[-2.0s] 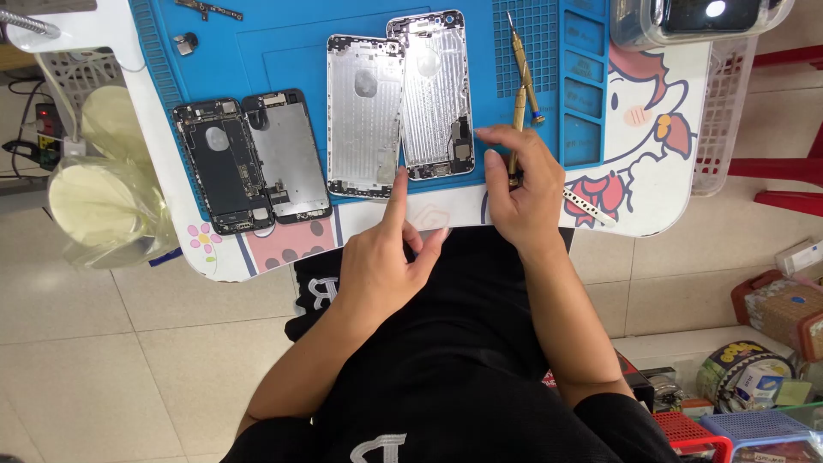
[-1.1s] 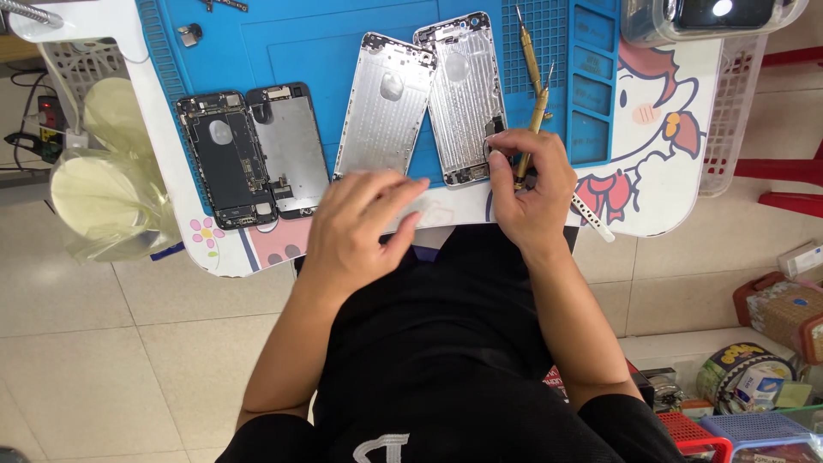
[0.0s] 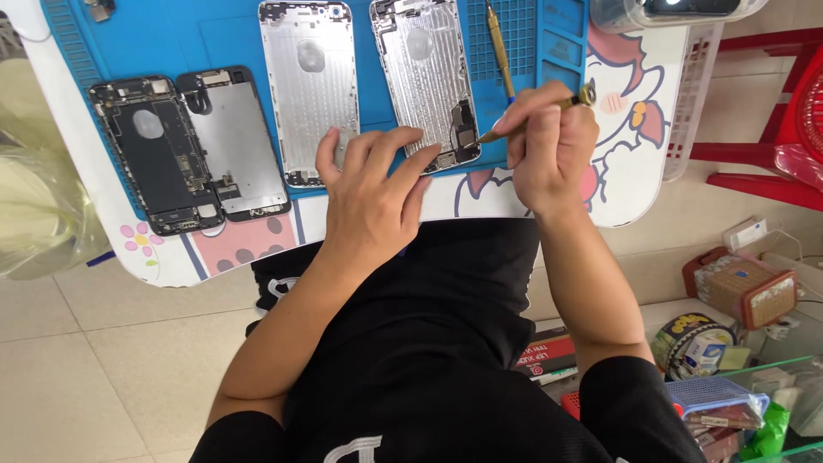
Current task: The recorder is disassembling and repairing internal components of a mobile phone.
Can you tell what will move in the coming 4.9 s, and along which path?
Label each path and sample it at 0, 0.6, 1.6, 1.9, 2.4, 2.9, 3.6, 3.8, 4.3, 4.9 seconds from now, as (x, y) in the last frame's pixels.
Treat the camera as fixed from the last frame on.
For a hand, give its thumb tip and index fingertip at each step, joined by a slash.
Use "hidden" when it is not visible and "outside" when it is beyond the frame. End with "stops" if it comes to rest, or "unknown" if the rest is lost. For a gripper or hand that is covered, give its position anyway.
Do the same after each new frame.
gold screwdriver with black ring: (530, 121) (514, 77) (491, 99) (486, 106) (480, 149) (474, 151) (467, 152) (465, 153) (470, 159) (494, 150)
left hand: (427, 183)/(435, 153) (429, 163)/(436, 145) (437, 161)/(442, 126) (438, 160)/(444, 126) (439, 168)/(444, 131) stops
right hand: (549, 101)/(512, 124) (522, 74)/(492, 73) (473, 120)/(474, 131) (462, 125)/(465, 131) (464, 163)/(470, 123) (449, 146)/(480, 150) (472, 170)/(462, 139) (472, 158)/(485, 146) (460, 174)/(461, 133) (472, 155)/(477, 124)

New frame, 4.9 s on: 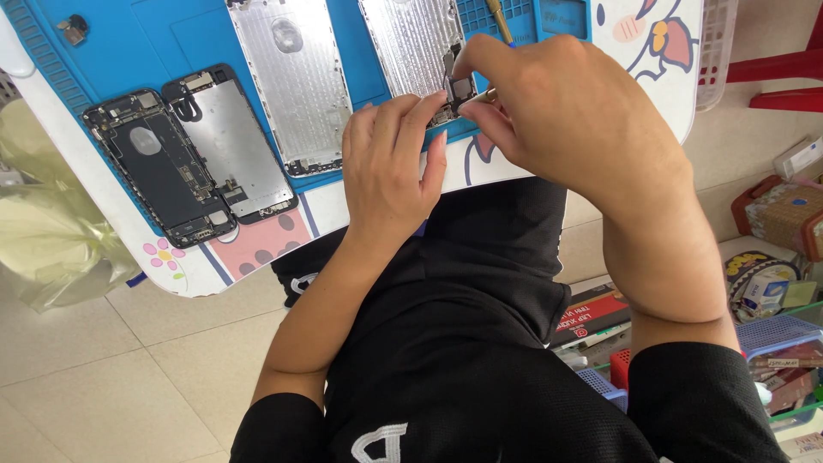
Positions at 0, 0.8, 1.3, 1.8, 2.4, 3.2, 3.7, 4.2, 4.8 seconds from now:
gold screwdriver with black ring: (486, 98) (506, 123) (560, 96) (534, 110) (511, 113) (496, 91) (485, 100) (475, 114) (458, 127)
left hand: (443, 136)/(437, 95) (459, 149)/(443, 132) (406, 125)/(377, 127) (374, 104)/(358, 97) (359, 77)/(351, 66) (449, 167)/(454, 147) (450, 161)/(453, 142) (451, 162)/(454, 144) (451, 172)/(449, 152)
right hand: (474, 112)/(475, 75) (499, 126)/(511, 119) (559, 90)/(567, 92) (539, 106)/(554, 109) (511, 111)/(525, 105) (485, 81)/(490, 84) (470, 97)/(480, 93) (443, 113)/(463, 100) (441, 125)/(457, 118)

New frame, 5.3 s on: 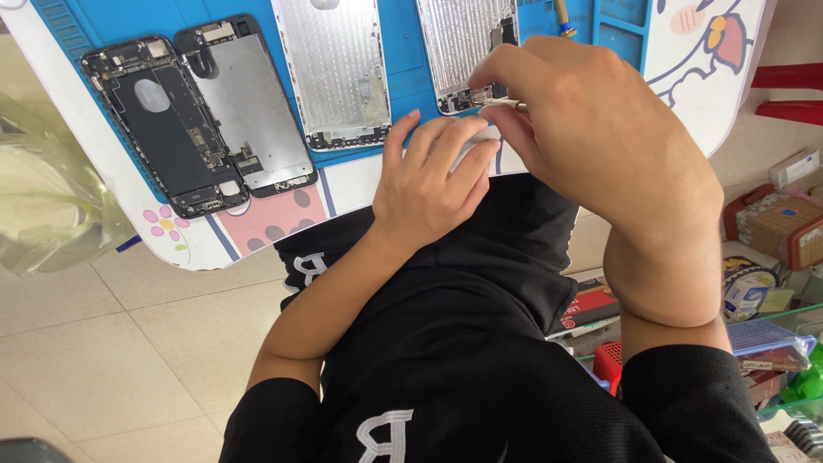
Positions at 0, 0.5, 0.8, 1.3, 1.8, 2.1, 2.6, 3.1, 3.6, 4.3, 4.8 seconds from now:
gold screwdriver with black ring: (513, 104) (506, 106) (506, 107) (520, 99) (520, 105) (535, 101) (553, 103) (572, 91) (547, 101) (544, 105) (545, 108)
right hand: (485, 116)/(488, 84) (490, 115)/(485, 75) (497, 118)/(481, 82) (486, 99)/(495, 86) (508, 114)/(510, 85) (510, 109)/(515, 87) (535, 97)/(542, 97) (571, 74)/(576, 79) (537, 88)/(542, 90) (525, 101)/(536, 94) (528, 108)/(535, 97)

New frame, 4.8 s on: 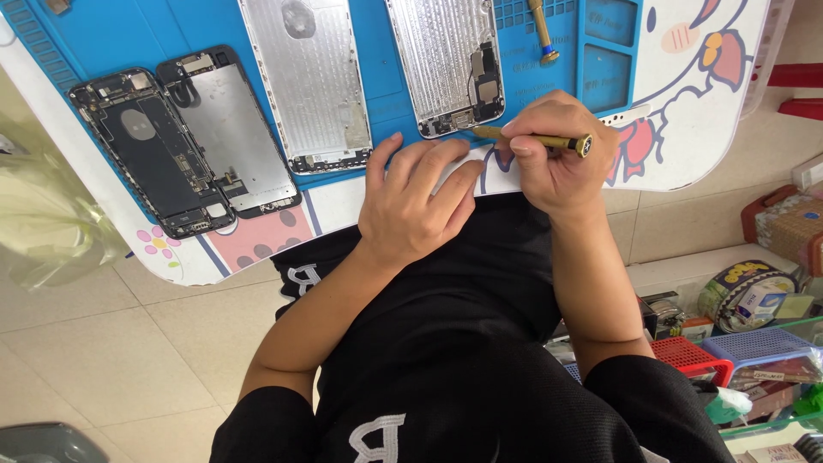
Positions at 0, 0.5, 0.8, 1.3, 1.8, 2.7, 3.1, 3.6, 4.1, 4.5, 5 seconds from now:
gold screwdriver with black ring: (525, 139) (555, 149) (553, 153) (552, 156) (549, 157) (547, 151) (543, 152) (544, 152) (542, 148) (543, 150) (543, 140)
left hand: (468, 182)/(474, 165) (472, 190)/(458, 178) (467, 183)/(449, 167) (466, 183)/(458, 173) (380, 82)/(373, 84) (370, 92)/(365, 68) (388, 113)/(389, 94) (388, 118)/(386, 77) (392, 113)/(381, 67) (393, 113)/(382, 67) (450, 162)/(450, 149)
right hand: (507, 141)/(516, 126) (569, 154)/(555, 136) (563, 162)/(549, 142) (564, 162)/(547, 144) (560, 163)/(546, 142) (557, 147)/(544, 138) (555, 148)/(544, 137) (556, 147)/(547, 137) (555, 143)/(546, 133) (553, 142)/(546, 136) (555, 129)/(544, 125)

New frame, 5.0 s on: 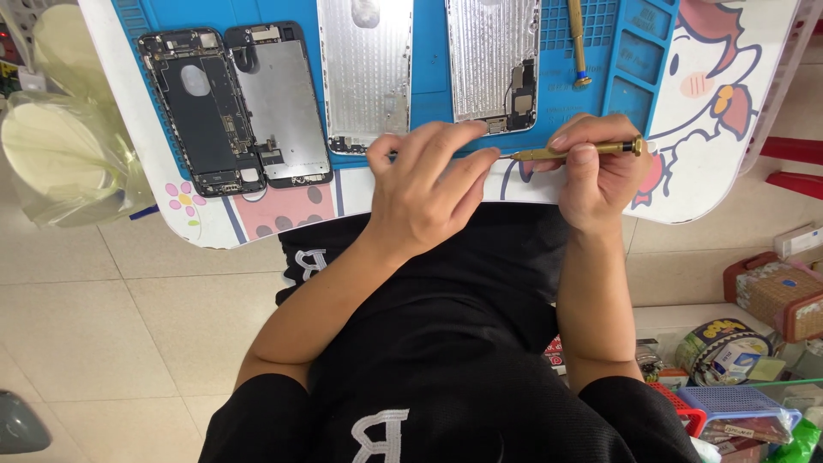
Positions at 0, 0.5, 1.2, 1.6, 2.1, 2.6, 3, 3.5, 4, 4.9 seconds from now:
silver phone housing with black speaker: (494, 54) (495, 49) (497, 50) (494, 51) (496, 59) (492, 67) (488, 63) (482, 62) (483, 65) (486, 68)
gold screwdriver with black ring: (568, 152) (577, 134) (566, 121) (565, 122) (564, 126) (546, 133) (544, 127) (529, 128) (514, 111) hidden
left hand: (483, 162)/(487, 148) (474, 165)/(481, 133) (476, 159)/(484, 128) (476, 160)/(484, 129) (476, 162)/(484, 132) (476, 164)/(482, 131) (469, 169)/(480, 134) stops
right hand: (582, 141)/(570, 140) (593, 123)/(582, 124) (555, 117)/(558, 115) (552, 118)/(556, 113) (551, 122)/(555, 117) (516, 129)/(528, 129) (508, 137)/(543, 119) (507, 125)/(529, 120) (497, 109)/(507, 103) (498, 101)/(530, 97)

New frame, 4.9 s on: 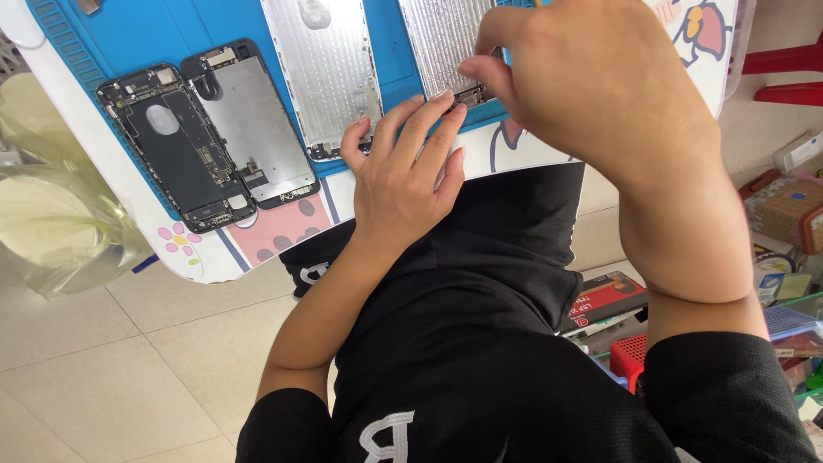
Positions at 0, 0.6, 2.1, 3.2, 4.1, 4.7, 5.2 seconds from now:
gold screwdriver with black ring: hidden hidden (515, 81) (561, 78) (560, 73) (552, 79) (552, 78)
right hand: (469, 67)/(501, 56) (475, 74)/(502, 47) (507, 87)/(495, 42) (534, 79)/(553, 63) (554, 57)/(543, 65) (539, 68)/(539, 73) (539, 67)/(537, 70)

